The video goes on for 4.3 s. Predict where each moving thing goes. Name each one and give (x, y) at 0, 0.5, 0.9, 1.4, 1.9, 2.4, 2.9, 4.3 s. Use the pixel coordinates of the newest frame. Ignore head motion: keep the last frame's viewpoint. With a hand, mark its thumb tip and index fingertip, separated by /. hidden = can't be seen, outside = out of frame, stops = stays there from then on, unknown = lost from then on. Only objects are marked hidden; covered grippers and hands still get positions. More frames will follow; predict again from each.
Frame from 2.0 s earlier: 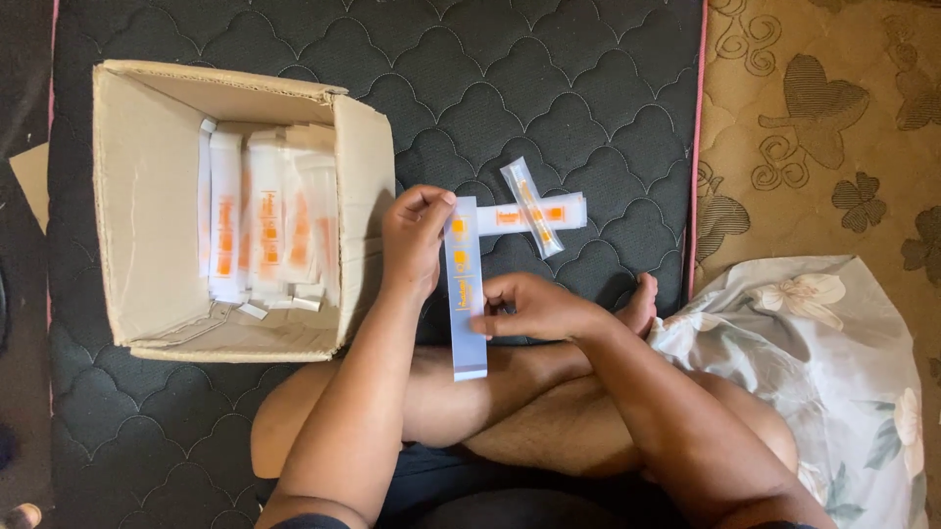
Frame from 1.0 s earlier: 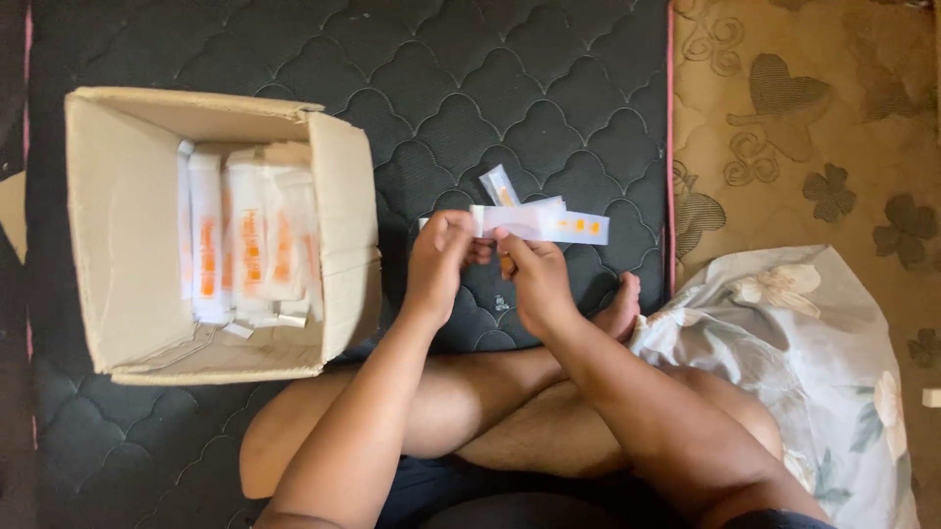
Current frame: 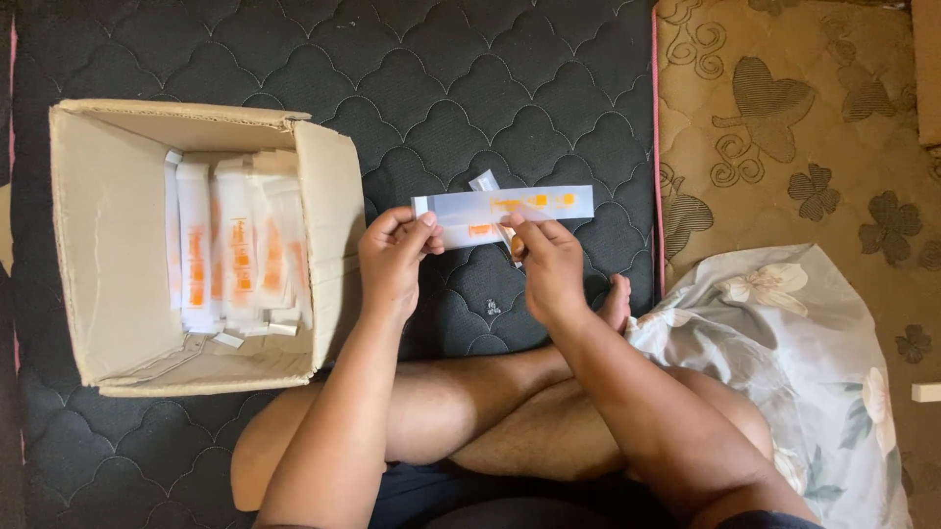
translucent plastic sleeve with orange print: (503, 206) (487, 196) (486, 194) (491, 189) (529, 222) (521, 215) (501, 202) (472, 229)
left hand: (433, 216)/(428, 214) (415, 209)/(410, 207) (415, 209)/(410, 207) (420, 210)/(419, 200) (450, 235)/(458, 207) (456, 230)/(453, 222) (426, 218)/(422, 215) (416, 215)/(416, 209)
right hand: (515, 215)/(510, 221) (560, 202)/(552, 200) (575, 202)/(564, 192) (584, 193)/(567, 183) (488, 231)/(490, 235) (494, 227)/(499, 236) (517, 212)/(517, 218) (531, 213)/(544, 187)

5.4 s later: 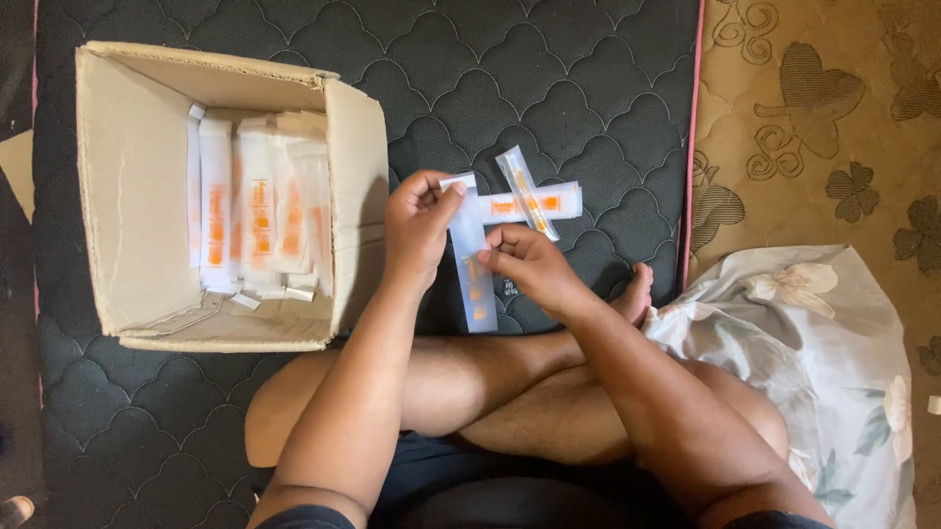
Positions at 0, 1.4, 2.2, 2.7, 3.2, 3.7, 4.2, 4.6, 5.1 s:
translucent plastic sleeve with orange print: (470, 253) (455, 248) (555, 205) (567, 213) (541, 213) (517, 207) (510, 204) (517, 199) (510, 242)
left hand: (462, 184)/(461, 184) (444, 163)/(449, 177) (494, 216)/(492, 216) (487, 231)/(485, 230) (446, 234)/(446, 231) (424, 229)/(421, 228) (417, 224)/(412, 222) (420, 215)/(416, 205) (498, 235)/(499, 231)
right hand: (476, 256)/(479, 255) (457, 336)/(457, 335) (500, 225)/(500, 223) (530, 232)/(536, 246) (573, 217)/(576, 226) (589, 211)/(589, 203) (585, 208)/(585, 198) (590, 207)/(591, 195) (514, 243)/(520, 237)

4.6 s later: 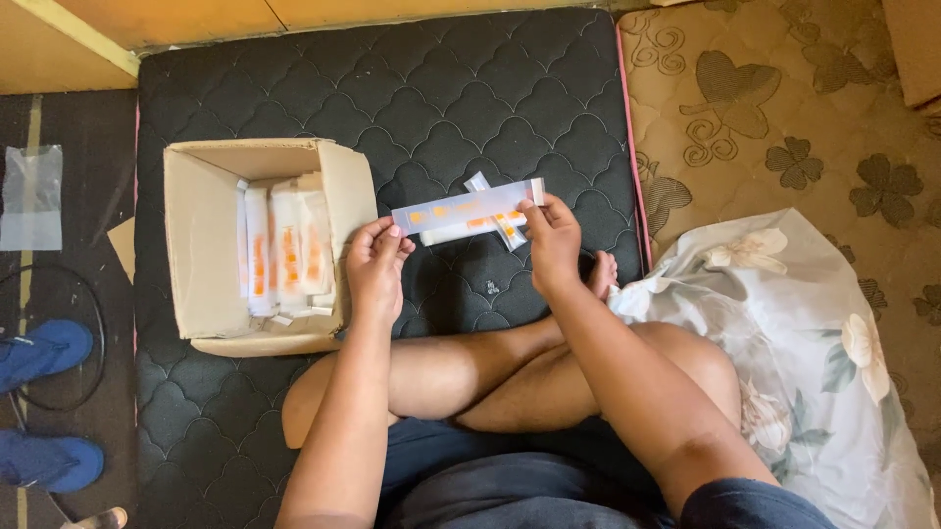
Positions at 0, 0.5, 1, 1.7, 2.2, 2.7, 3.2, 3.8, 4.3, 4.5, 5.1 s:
translucent plastic sleeve with orange print: (468, 206) (464, 237) (465, 245) (447, 245) (436, 223) (444, 227) (485, 221) (480, 214) (460, 211) stops
left hand: (396, 227)/(393, 221) (454, 233)/(455, 230) (458, 220)/(461, 222) (428, 172)/(434, 174) (416, 143)/(419, 144) (415, 149)/(419, 144) (455, 243)/(454, 240) (419, 242)/(417, 239) (398, 236)/(396, 233) stops
right hand: (526, 204)/(527, 195) (466, 237)/(469, 232) (467, 237)/(470, 237) (460, 270)/(467, 264) (456, 286)/(461, 284) (443, 283)/(440, 279) (461, 244)/(461, 248) (488, 224)/(486, 228) (518, 206)/(518, 203) (531, 198)/(528, 191) (535, 195)/(534, 186)

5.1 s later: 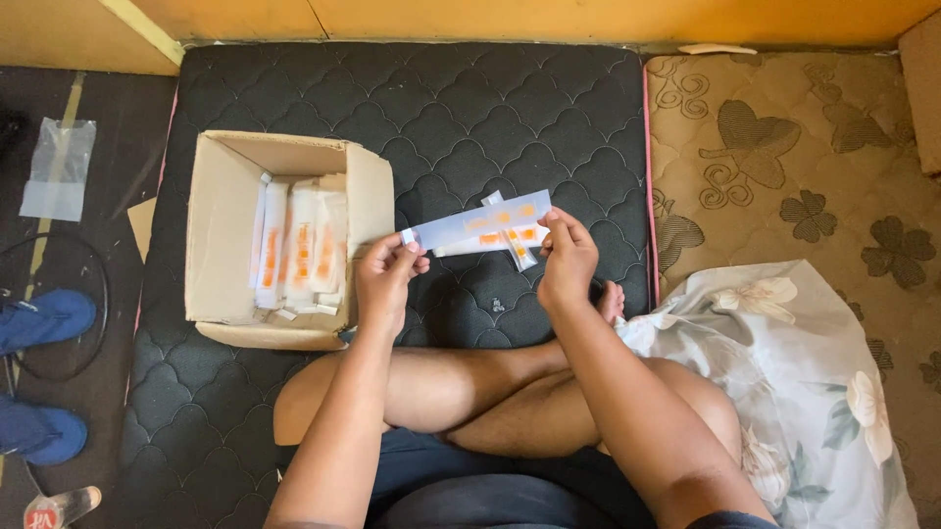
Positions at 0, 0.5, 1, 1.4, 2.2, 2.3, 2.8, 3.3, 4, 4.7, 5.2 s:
translucent plastic sleeve with orange print: (476, 222) (493, 242) (509, 243) (500, 239) (456, 226) (454, 225) (453, 225) (454, 234) (480, 247) (455, 231) (448, 222)
left hand: (414, 243)/(411, 235) (446, 253)/(450, 242) (456, 259)/(449, 254) (449, 255)/(443, 251) (398, 246)/(391, 245) (398, 245)/(390, 245) (395, 244)/(388, 243) (408, 227)/(404, 224) (476, 224)/(479, 227) (448, 168)/(448, 171) (439, 155)/(438, 159)
right hand: (551, 217)/(551, 208) (472, 253)/(481, 260) (469, 252)/(476, 252) (473, 250)/(480, 248) (518, 227)/(524, 221) (520, 225)/(525, 218) (525, 220)/(530, 215) (517, 229)/(528, 208) (484, 235)/(488, 241) (467, 273)/(471, 267) (466, 294)/(466, 279)

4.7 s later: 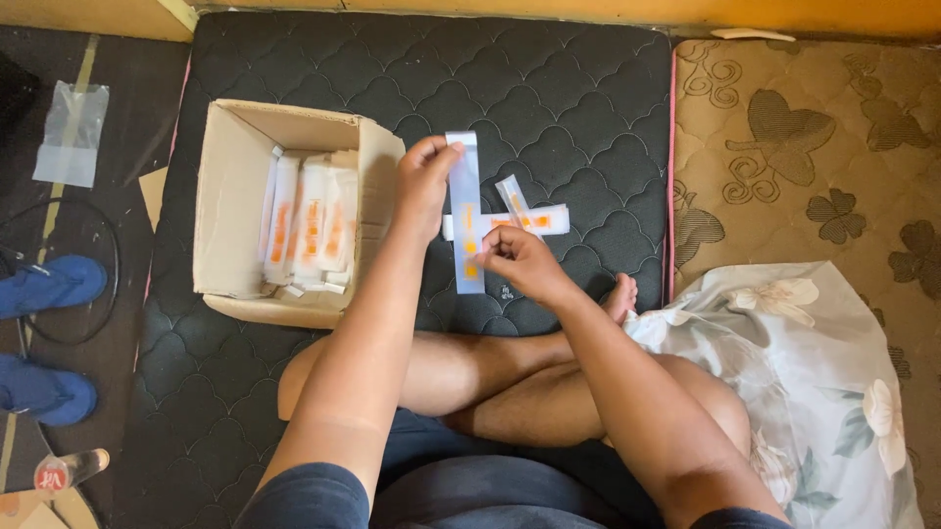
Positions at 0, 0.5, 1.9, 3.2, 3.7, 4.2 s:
translucent plastic sleeve with orange print: (466, 213) (459, 203) (501, 220) (506, 213) (502, 217) (493, 213)
left hand: (462, 148)/(461, 151) (453, 133)/(452, 138) (477, 242)/(478, 241) (443, 256)/(445, 258) (437, 257)/(439, 257) (425, 240)/(424, 236)
right hand: (476, 257)/(480, 251) (474, 278)/(475, 264) (487, 240)/(490, 236) (523, 217)/(525, 215) (546, 207)/(548, 209) (540, 210)/(542, 210)

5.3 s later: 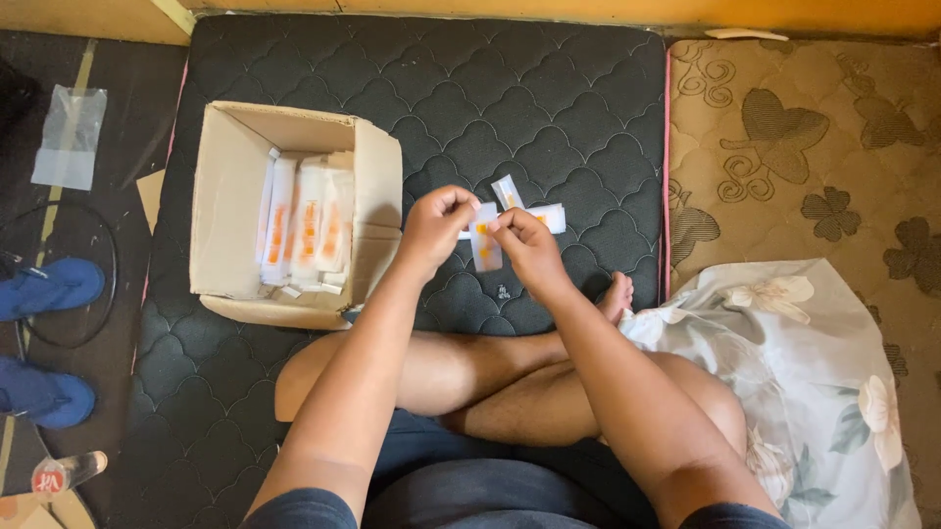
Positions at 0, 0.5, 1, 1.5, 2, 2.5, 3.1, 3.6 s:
translucent plastic sleeve with orange print: (485, 238) (469, 235) (460, 217) (495, 218) (508, 218) (497, 210) (491, 211) (502, 209)
left hand: (473, 207)/(480, 208) (449, 166)/(457, 164) (439, 144)/(444, 142) (444, 188)/(452, 192) (471, 236)/(466, 228) (435, 229)/(433, 223) (426, 230)/(425, 225) (435, 228)/(437, 227)
right hand: (492, 224)/(493, 230) (472, 253)/(480, 257) (464, 271)/(467, 272) (485, 235)/(488, 242) (493, 229)/(498, 242) (519, 214)/(520, 213) (558, 200)/(554, 195) (560, 201)/(557, 192)

